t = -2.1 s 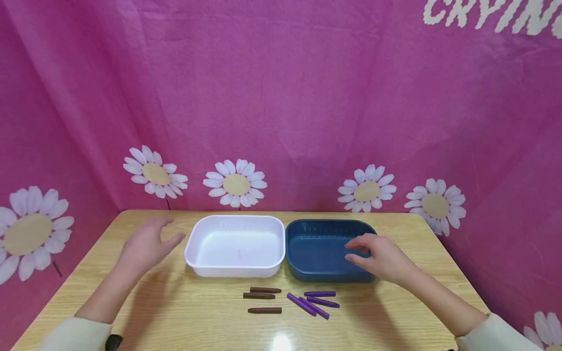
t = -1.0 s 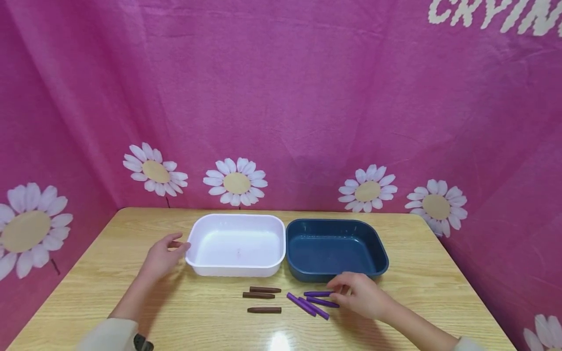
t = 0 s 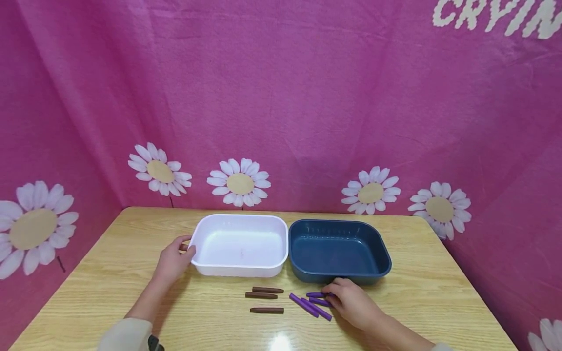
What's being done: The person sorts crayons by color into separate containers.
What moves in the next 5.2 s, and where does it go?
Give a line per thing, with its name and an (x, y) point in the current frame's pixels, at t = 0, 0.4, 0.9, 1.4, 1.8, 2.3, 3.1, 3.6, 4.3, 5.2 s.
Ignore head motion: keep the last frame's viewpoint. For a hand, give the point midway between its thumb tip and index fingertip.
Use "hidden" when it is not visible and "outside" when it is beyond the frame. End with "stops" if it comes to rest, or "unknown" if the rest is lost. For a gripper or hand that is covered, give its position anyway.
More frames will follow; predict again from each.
purple crayon: (319, 294) (319, 295) (323, 292) (314, 286) (298, 279) (281, 269) (259, 256) (251, 257) hidden hidden
right hand: (326, 291) (326, 290) (330, 291) (320, 283) (307, 277) (290, 266) (269, 255) (260, 254) (258, 254) (266, 251)

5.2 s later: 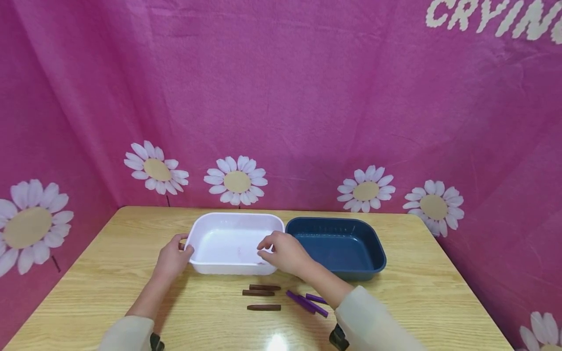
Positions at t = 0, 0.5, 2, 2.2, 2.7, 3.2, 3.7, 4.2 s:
right hand: (263, 249) (278, 260) (326, 292) (324, 294) (322, 294) (320, 294) (321, 292) (320, 288)

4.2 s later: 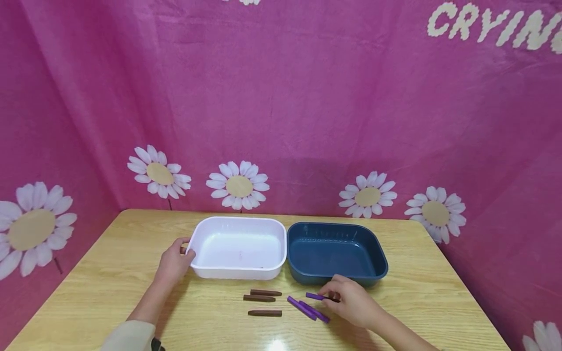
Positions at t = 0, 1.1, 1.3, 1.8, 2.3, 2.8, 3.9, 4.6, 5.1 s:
purple crayon: (319, 297) (299, 266) (291, 264) (277, 259) (259, 258) stops
right hand: (322, 294) (301, 264) (296, 262) (282, 257) (267, 256) (261, 256) (259, 257) (266, 248) (279, 254)

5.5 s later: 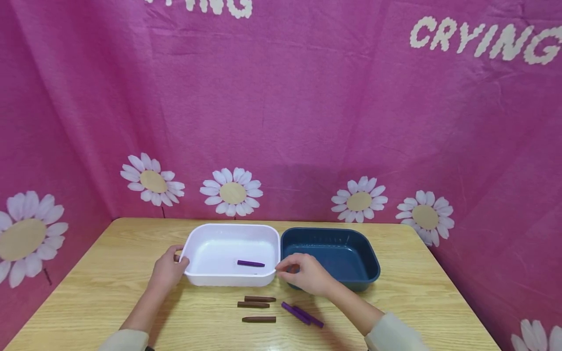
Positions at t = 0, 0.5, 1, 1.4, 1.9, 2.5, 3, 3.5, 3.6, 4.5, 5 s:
purple crayon: (309, 317) (309, 317) (309, 317) (309, 317) (306, 314) (305, 314) (306, 307) (298, 298) (295, 296) (278, 278) (261, 269)
right hand: (282, 269) (292, 285) (306, 297) (311, 305) (309, 313) (311, 312) (313, 304) (305, 295) (303, 293) (287, 278) (271, 267)

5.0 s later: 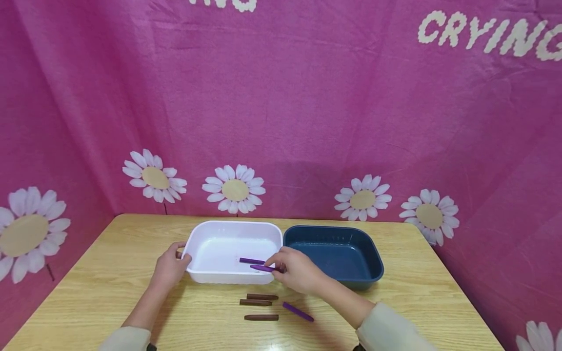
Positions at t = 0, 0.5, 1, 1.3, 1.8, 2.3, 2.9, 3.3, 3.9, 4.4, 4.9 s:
purple crayon: (264, 268) (256, 263) (245, 262) (247, 262) (251, 266) stops
right hand: (273, 266) (263, 262) (255, 260) (256, 259) (257, 259) (255, 256) (267, 266) (278, 280) (301, 298) (300, 307) (299, 307)

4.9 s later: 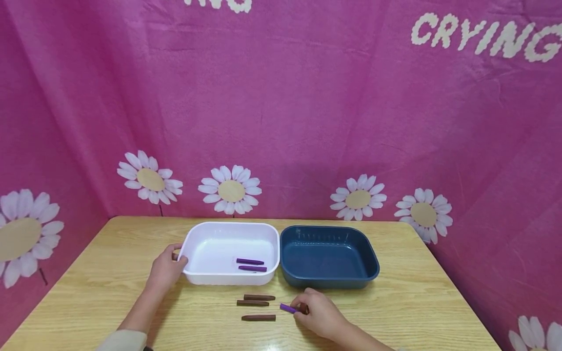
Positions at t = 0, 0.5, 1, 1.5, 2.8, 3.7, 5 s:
purple crayon: (292, 310) (286, 299) (276, 289) (267, 276) (244, 262) (247, 265) (251, 262)
right hand: (296, 307) (290, 296) (282, 286) (273, 273) (251, 260) (255, 262) (256, 251)

